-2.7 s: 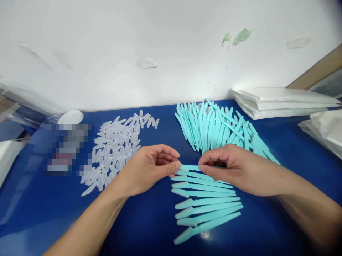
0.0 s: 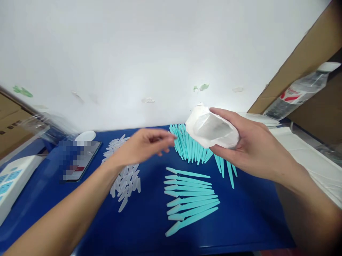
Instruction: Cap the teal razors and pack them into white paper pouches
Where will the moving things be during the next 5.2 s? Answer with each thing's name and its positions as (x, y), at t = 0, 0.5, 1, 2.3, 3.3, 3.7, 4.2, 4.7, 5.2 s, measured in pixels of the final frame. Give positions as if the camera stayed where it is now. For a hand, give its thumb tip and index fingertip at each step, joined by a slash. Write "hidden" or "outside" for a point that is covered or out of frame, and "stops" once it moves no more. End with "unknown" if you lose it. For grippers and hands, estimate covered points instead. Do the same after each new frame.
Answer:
white paper pouch: (212, 129) (221, 137) (218, 145) (223, 155) (228, 161) (218, 160) (229, 161) (213, 164) (247, 158)
capped teal razor: (188, 184) (188, 184) (188, 184) (188, 184) (178, 167) (225, 173) hidden hidden hidden
capped teal razor: (189, 188) (189, 188) (189, 188) (189, 188) (189, 188) (189, 188) (190, 185) (184, 172) hidden
left hand: (175, 141)/(181, 142) (170, 164)/(172, 165) unknown
right hand: (209, 142)/(206, 112) (220, 154)/(218, 117) (218, 162)/(225, 113) (225, 175)/(236, 119) (230, 179)/(242, 123) (217, 181)/(234, 116) (227, 179)/(243, 120) (221, 184)/(225, 124) (229, 180)/(265, 111)

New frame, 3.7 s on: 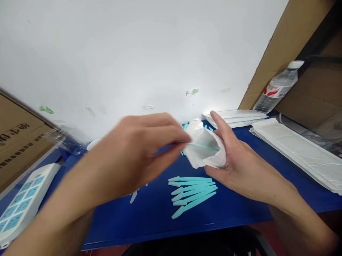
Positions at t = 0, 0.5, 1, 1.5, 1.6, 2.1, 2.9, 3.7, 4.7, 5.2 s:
white paper pouch: (206, 146) (216, 147) (203, 151) (226, 142) (216, 147) (203, 153) (214, 148) (202, 158) (222, 152) (205, 162)
capped teal razor: (190, 179) (190, 176) (176, 151) hidden hidden hidden hidden hidden hidden hidden
capped teal razor: (191, 183) (191, 183) (191, 183) (191, 183) (193, 182) (168, 150) hidden hidden hidden hidden
capped teal razor: (193, 188) (193, 188) (193, 188) (193, 188) (193, 188) (193, 188) (195, 187) (172, 157) hidden hidden
left hand: (178, 149)/(185, 144) (179, 174)/(177, 177) (153, 156)/(154, 155) (171, 185)/(177, 181) (172, 181)/(176, 181) (142, 155)/(151, 150) (177, 184)/(180, 181) (158, 169)/(167, 166) (177, 205)/(181, 205) unknown
right hand: (207, 163)/(213, 112) (216, 162)/(221, 114) (212, 167)/(209, 119) (216, 161)/(233, 105) (215, 163)/(223, 112) (213, 168)/(209, 120) (214, 165)/(223, 112) (213, 174)/(206, 126) (219, 167)/(230, 115) (214, 176)/(208, 127)

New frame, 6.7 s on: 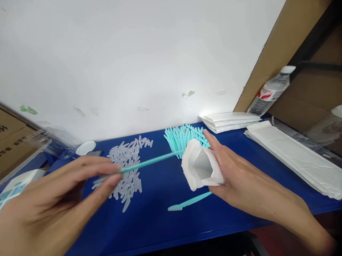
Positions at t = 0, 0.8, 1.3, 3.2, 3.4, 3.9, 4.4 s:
white paper pouch: (202, 166) (212, 159) (183, 162) hidden hidden hidden hidden
capped teal razor: (191, 201) (184, 199) hidden hidden hidden hidden hidden
translucent razor cap: hidden hidden hidden (138, 184) (138, 184) (147, 186) (157, 173)
left hand: (125, 175)/(129, 172) (167, 206)/(173, 209) unknown
right hand: (213, 181)/(205, 132) (202, 180)/(217, 114) (184, 181)/(188, 118) (202, 141)/(205, 141) (190, 154)/(194, 158) (169, 143)/(176, 144) (223, 155)/(234, 155)

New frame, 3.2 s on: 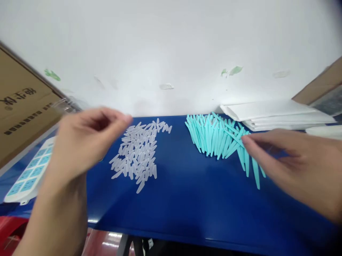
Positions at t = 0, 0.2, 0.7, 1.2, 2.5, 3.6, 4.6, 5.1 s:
teal razor: hidden hidden hidden hidden (192, 156) (196, 167) (202, 175) (202, 175)
teal razor: hidden hidden hidden hidden (248, 151) (248, 151) (252, 159) (214, 154)
translucent razor cap: (155, 171) (155, 171) (163, 174) (175, 163) (167, 140) (181, 169) (186, 179) (186, 179)
left hand: (130, 117)/(128, 123) (149, 169)/(148, 170) (165, 174)/(164, 168) (169, 165)/(173, 165) (169, 135)/(169, 135) (179, 166)/(178, 173) (167, 128)/(170, 124) (170, 141)/(171, 144)
right hand: (249, 140)/(249, 140) (220, 151)/(223, 156) (191, 133)/(198, 134) (265, 161)/(279, 163) (191, 165)/(194, 169) (204, 171)/(205, 180) (242, 149)/(251, 159) (207, 153)/(210, 158)

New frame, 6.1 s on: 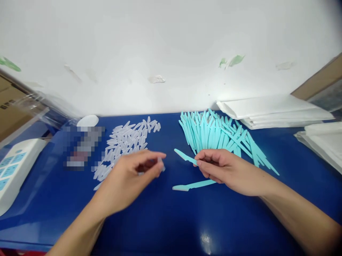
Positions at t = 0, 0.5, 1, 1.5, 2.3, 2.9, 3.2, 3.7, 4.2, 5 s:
teal razor: (198, 185) (198, 185) (198, 185) (198, 185) (198, 185) (198, 185) (198, 185) (198, 192) (205, 192) (202, 200)
teal razor: (198, 163) (199, 161) (198, 164) (197, 173) (201, 166) (197, 176) (198, 176) (198, 188) (203, 184) (201, 192)
translucent razor cap: (181, 188) (181, 188) (181, 188) (181, 188) (181, 188) (181, 188) (181, 188) (181, 191) (181, 195) (180, 201)
translucent razor cap: (162, 166) (172, 148) (177, 158) (181, 173) (175, 162) (181, 177) (183, 179) (182, 186) (181, 189) (181, 194)
left hand: (164, 163)/(166, 158) (172, 145)/(169, 145) (180, 154)/(177, 155) (182, 172)/(180, 179) (177, 158)/(175, 164) (181, 176)/(182, 182) (181, 178)/(182, 181) (181, 193)/(188, 187) (185, 193)/(191, 198) (150, 141)/(150, 140)
right hand: (194, 164)/(199, 173) (195, 167)/(200, 173) (197, 168)/(201, 175) (196, 170)/(201, 183) (201, 166)/(205, 175) (200, 175)/(198, 180) (204, 176)/(199, 180) (210, 193)/(208, 200) (225, 171)/(223, 173) (258, 156)/(267, 166)

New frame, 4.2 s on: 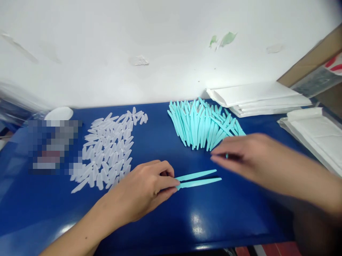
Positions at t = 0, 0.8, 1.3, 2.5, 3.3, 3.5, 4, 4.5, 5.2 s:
teal razor: (194, 183) (192, 192) stops
teal razor: (192, 176) (191, 183) stops
teal razor: hidden (245, 141) (204, 142) (186, 148) (192, 150) (193, 150) (191, 157) (188, 176) (195, 178)
translucent razor cap: hidden hidden hidden (159, 141) (158, 144) (159, 146) (175, 157) (172, 177) hidden
left hand: (174, 187)/(180, 191) (134, 134)/(134, 133) (143, 124)/(152, 122) (162, 135)/(159, 136) (157, 144)/(159, 141) (160, 143)/(160, 146) (178, 151)/(175, 165) (173, 176)/(176, 181) (182, 195)/(188, 194)
right hand: (215, 161)/(212, 163) (245, 143)/(253, 153) (199, 148)/(204, 150) (181, 153)/(184, 163) (188, 152)/(199, 166) (189, 151)/(200, 166) (186, 159)/(187, 168) (192, 172)/(191, 180) (238, 131)/(241, 134)

